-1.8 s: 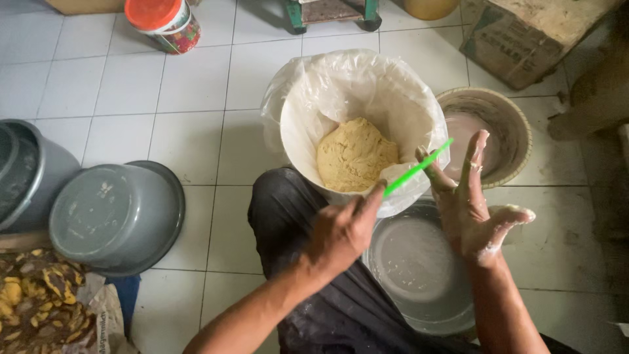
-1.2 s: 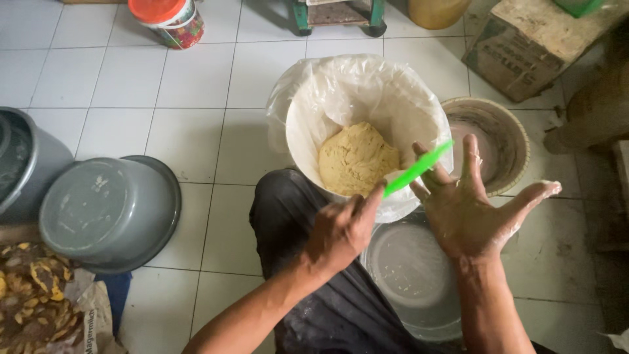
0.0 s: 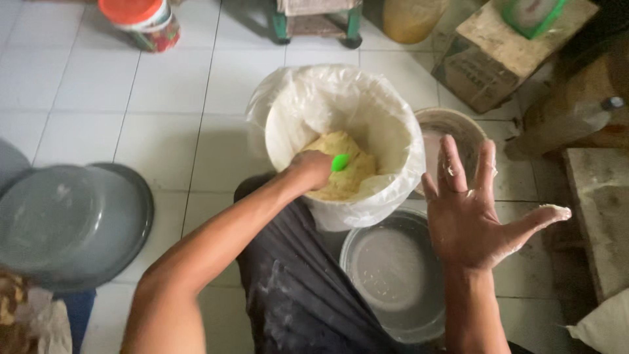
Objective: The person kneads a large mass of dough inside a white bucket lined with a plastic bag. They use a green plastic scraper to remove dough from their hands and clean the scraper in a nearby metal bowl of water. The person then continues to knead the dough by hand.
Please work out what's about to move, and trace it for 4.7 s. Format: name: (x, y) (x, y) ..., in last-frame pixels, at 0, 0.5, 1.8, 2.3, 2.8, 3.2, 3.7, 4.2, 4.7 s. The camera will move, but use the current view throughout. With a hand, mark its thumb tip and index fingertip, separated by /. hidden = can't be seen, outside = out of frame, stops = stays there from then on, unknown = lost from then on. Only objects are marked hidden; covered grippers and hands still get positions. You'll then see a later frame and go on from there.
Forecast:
green plastic scraper: (338, 162) (383, 157) (394, 199) (389, 203) (396, 224) (400, 233) (355, 181) (404, 233) (378, 187)
left hand: (320, 174)/(321, 172) (347, 187)/(354, 167) (362, 240)/(365, 216) (356, 244)/(359, 223) (374, 258)/(384, 263) (376, 255)/(403, 258) (328, 233)/(332, 208) (355, 260)/(369, 233) (334, 228)/(342, 197)
right hand: (556, 222)/(483, 144) (531, 193)/(432, 149) (554, 247)/(494, 148) (530, 276)/(479, 156) (486, 264)/(455, 161) (538, 254)/(478, 160) (405, 306)/(381, 220) (417, 266)/(411, 248) (442, 236)/(395, 207)

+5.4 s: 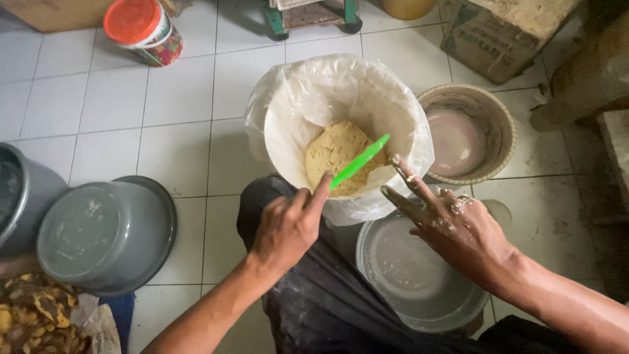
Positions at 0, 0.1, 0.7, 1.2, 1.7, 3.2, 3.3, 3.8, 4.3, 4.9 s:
green plastic scraper: (358, 163) (373, 167) (396, 193) (351, 142) (335, 136) (353, 160) (358, 168) (345, 160) (366, 172) (329, 158)
left hand: (317, 200)/(328, 171) (326, 205)/(336, 177) (339, 222)/(353, 197) (315, 172)/(322, 151) (316, 152)/(316, 149) (322, 194)/(325, 172) (323, 208)/(325, 183) (317, 193)/(318, 172) (317, 199)/(327, 176) (312, 166)/(318, 157)
right hand: (423, 234)/(392, 189) (425, 224)/(393, 182) (401, 252)/(376, 201) (426, 259)/(408, 190) outside/(538, 132) (402, 218)/(392, 164) (422, 194)/(391, 159) (415, 209)/(392, 166) (418, 194)/(377, 160) (428, 217)/(405, 172)

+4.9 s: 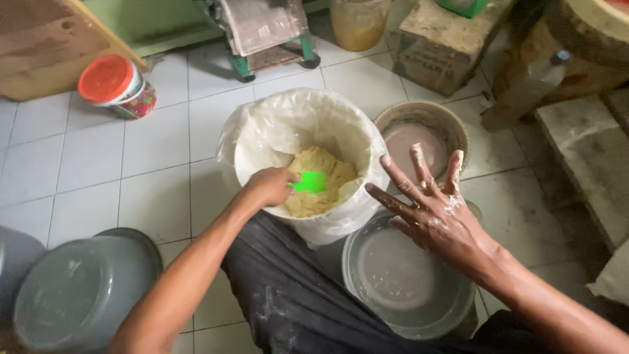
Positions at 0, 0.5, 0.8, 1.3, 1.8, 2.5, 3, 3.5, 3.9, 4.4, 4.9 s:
green plastic scraper: (307, 182) (374, 201) (377, 215) (355, 191) (334, 177) (305, 146) (348, 199) (353, 197) (367, 214) (356, 187) (339, 168)
left hand: (292, 192)/(297, 182) (325, 218)/(335, 197) (333, 236)/(341, 222) (319, 221)/(319, 205) (300, 210)/(304, 191) (278, 176)/(278, 169) (314, 240)/(315, 224) (333, 243)/(340, 220) (345, 263)/(352, 237) (303, 215)/(317, 189) (293, 207)/(305, 182)
right hand: (397, 221)/(369, 184) (389, 264)/(364, 243) (388, 273)/(365, 250) (396, 255)/(374, 232) (391, 265)/(364, 232) (399, 262)/(374, 227) (368, 230)/(331, 202) (374, 209)/(351, 180) (371, 215)/(356, 177) (376, 246)/(339, 204) (377, 251)/(341, 220)

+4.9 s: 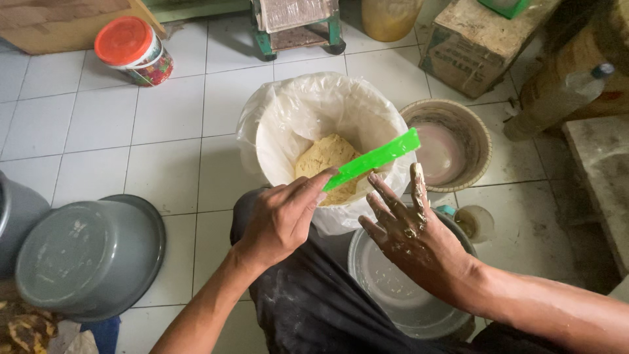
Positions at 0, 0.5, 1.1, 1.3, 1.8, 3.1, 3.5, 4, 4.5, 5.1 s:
green plastic scraper: (370, 161) (411, 237) (406, 195) (421, 234) (367, 186) (326, 161) (326, 156) (416, 185) (428, 211) (457, 265)
left hand: (316, 196)/(332, 171) (339, 237)/(365, 222) (343, 208)/(361, 189) (356, 252)/(376, 224) (318, 216)/(337, 186) (309, 168)/(305, 170) (306, 165)/(304, 160) (378, 226)/(377, 220) (395, 256)/(393, 249) (408, 311)/(418, 317)
right hand: (393, 250)/(360, 214) (397, 252)/(364, 218) (397, 247)/(371, 215) (414, 229)/(378, 202) (417, 255)/(405, 224) (555, 223)/(497, 141) outside/(553, 121) (559, 193)/(472, 123) (560, 215)/(487, 132) (480, 217)/(440, 156)

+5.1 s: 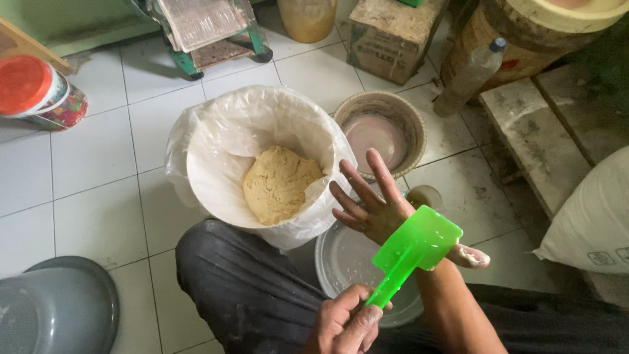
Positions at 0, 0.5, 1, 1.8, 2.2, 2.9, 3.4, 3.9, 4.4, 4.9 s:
green plastic scraper: (409, 255) (398, 254) (405, 259) (418, 275) (398, 257) (423, 290) (284, 197) (275, 156) (348, 193) (357, 209)
left hand: (374, 312)/(385, 315) (369, 310)/(374, 303) (373, 321)/(381, 318) (390, 332)/(393, 330) (374, 318)/(380, 312) (373, 335)/(374, 320) (266, 202)/(270, 198) (254, 190)/(253, 181) (305, 235)/(304, 218) (307, 237)/(315, 217)
right hand: (412, 211)/(371, 154) (430, 207)/(377, 153) (403, 206)/(374, 152) (460, 231)/(387, 162) (438, 221)/(379, 161) (410, 256)/(367, 158) (374, 209)/(394, 133) (368, 199)/(358, 149) (363, 192)/(331, 170) (384, 206)/(339, 190)

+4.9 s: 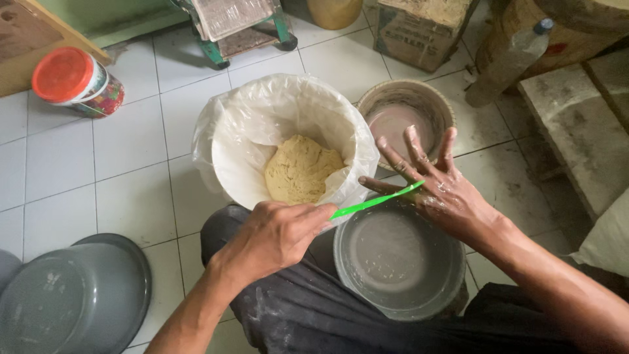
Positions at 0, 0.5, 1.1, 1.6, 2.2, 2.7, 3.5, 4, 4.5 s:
green plastic scraper: (377, 201) (337, 173) (372, 205) (385, 194) (300, 152) (302, 180) (425, 245) (398, 244) (323, 191)
left hand: (326, 226)/(335, 207) (312, 223)/(317, 212) (347, 252)/(346, 240) (358, 241)/(357, 232) (281, 176)/(280, 170) (276, 185)/(282, 186) (379, 284)/(376, 290) (350, 271)/(344, 262) (294, 238)/(296, 244)
right hand: (407, 199)/(361, 181) (388, 205)/(365, 161) (371, 186)/(357, 144) (374, 189)/(358, 145) (383, 200)/(414, 113) (547, 156)/(424, 115) (497, 253)/(371, 168) (472, 313)/(356, 197) (460, 203)/(386, 143)

